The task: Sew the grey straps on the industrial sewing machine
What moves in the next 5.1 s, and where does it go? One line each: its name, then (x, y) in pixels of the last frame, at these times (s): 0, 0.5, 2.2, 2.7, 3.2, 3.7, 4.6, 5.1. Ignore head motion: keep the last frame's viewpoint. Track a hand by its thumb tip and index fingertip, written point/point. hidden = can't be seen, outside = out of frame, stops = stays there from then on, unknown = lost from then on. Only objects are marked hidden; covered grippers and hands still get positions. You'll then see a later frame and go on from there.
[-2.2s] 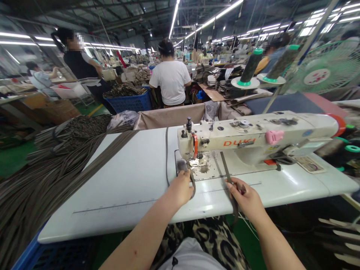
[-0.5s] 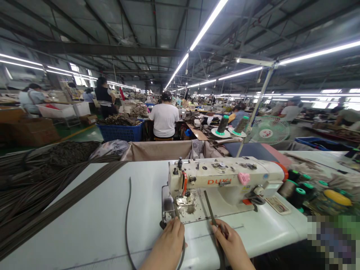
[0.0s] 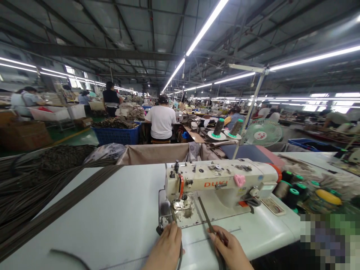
grey fabric strap: (180, 255) hidden (179, 237) (170, 211) (168, 194) (164, 182) (165, 176) (166, 173)
grey fabric strap: (215, 241) hidden hidden hidden (203, 260) (205, 259) (200, 254) (182, 250)
small dark thread snips: (221, 238) hidden hidden hidden (213, 265) (215, 264) (207, 258) (190, 256)

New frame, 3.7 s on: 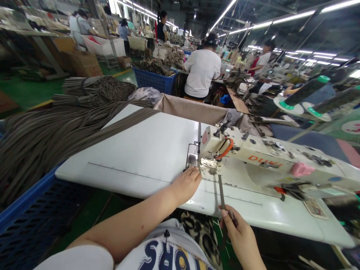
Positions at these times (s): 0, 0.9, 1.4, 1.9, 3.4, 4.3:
grey fabric strap: (199, 139) (201, 134) (201, 131) hidden (178, 138) (162, 142)
grey fabric strap: (223, 210) (219, 204) (204, 194) (202, 183) (202, 170) (199, 166)
small dark thread snips: (232, 218) (226, 210) (210, 201) (206, 190) (192, 177) (196, 182)
left hand: (197, 179)/(200, 177) (192, 167)/(199, 167) (199, 152)/(202, 146) unknown
right hand: (222, 210)/(219, 207) (218, 203)/(214, 201) (206, 198)/(203, 185) (203, 188)/(201, 179) (192, 172)/(186, 179) (192, 179)/(195, 179)

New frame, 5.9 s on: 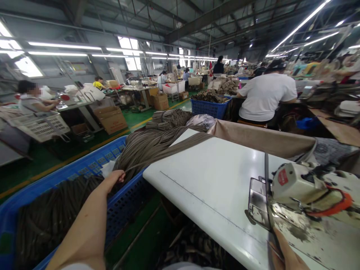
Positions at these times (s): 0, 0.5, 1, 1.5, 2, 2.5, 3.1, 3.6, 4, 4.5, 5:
grey fabric strap: hidden hidden (270, 215) (271, 215) (273, 227) (270, 202) (270, 182) (271, 174) (272, 170) (271, 167) (251, 164)
small dark thread snips: hidden hidden (275, 250) (274, 253) outside outside outside outside outside stops
left hand: (125, 174)/(122, 177) (127, 187)/(126, 187) (133, 177)/(129, 180) (212, 190)/(216, 187) (262, 230)/(276, 228) (263, 230)/(272, 225) (269, 232)/(272, 220) (266, 225)/(271, 213) (264, 221)/(272, 215) (265, 198)/(271, 198) (263, 199)/(269, 196)

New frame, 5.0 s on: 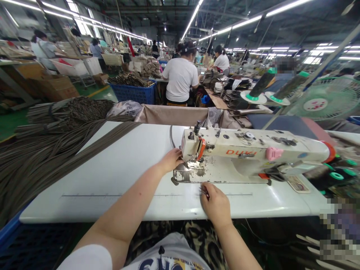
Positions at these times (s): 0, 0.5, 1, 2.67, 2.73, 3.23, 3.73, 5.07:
grey fabric strap: (171, 137) (167, 143) (166, 150) (182, 202) (183, 201) (183, 203) (183, 202) (187, 209)
left hand: (183, 160)/(186, 156) (180, 164)/(182, 165) (182, 174)/(183, 174) (189, 189)/(188, 183) (189, 189)/(189, 183) (188, 190)/(188, 184) (188, 190)/(189, 184) (187, 185)/(190, 181)
right hand: (207, 192)/(203, 185) (207, 192)/(203, 186) (207, 192)/(203, 186) outside outside outside outside unknown

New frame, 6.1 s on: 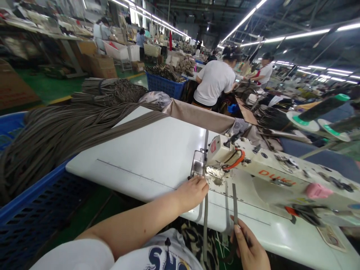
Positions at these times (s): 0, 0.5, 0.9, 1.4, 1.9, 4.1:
grey fabric strap: (206, 206) (204, 173) (206, 156) (207, 152) (208, 144) hidden
grey fabric strap: (236, 218) (233, 216) (230, 215) (228, 217) (227, 215) (204, 192)
small dark thread snips: (245, 235) (241, 232) (238, 228) (238, 231) (235, 229) (208, 201)
left hand: (204, 189)/(206, 187) (205, 190)/(206, 188) (204, 190)/(205, 188) (202, 188)/(205, 187) (197, 178)/(205, 176) unknown

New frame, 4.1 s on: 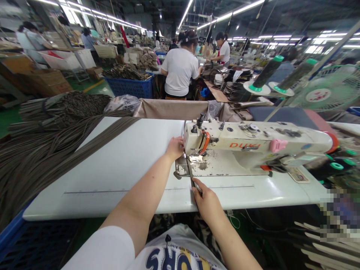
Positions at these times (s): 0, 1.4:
grey fabric strap: (192, 180) (175, 157)
small dark thread snips: (197, 187) (176, 176)
right hand: (195, 187)/(193, 178) (172, 167)/(169, 175)

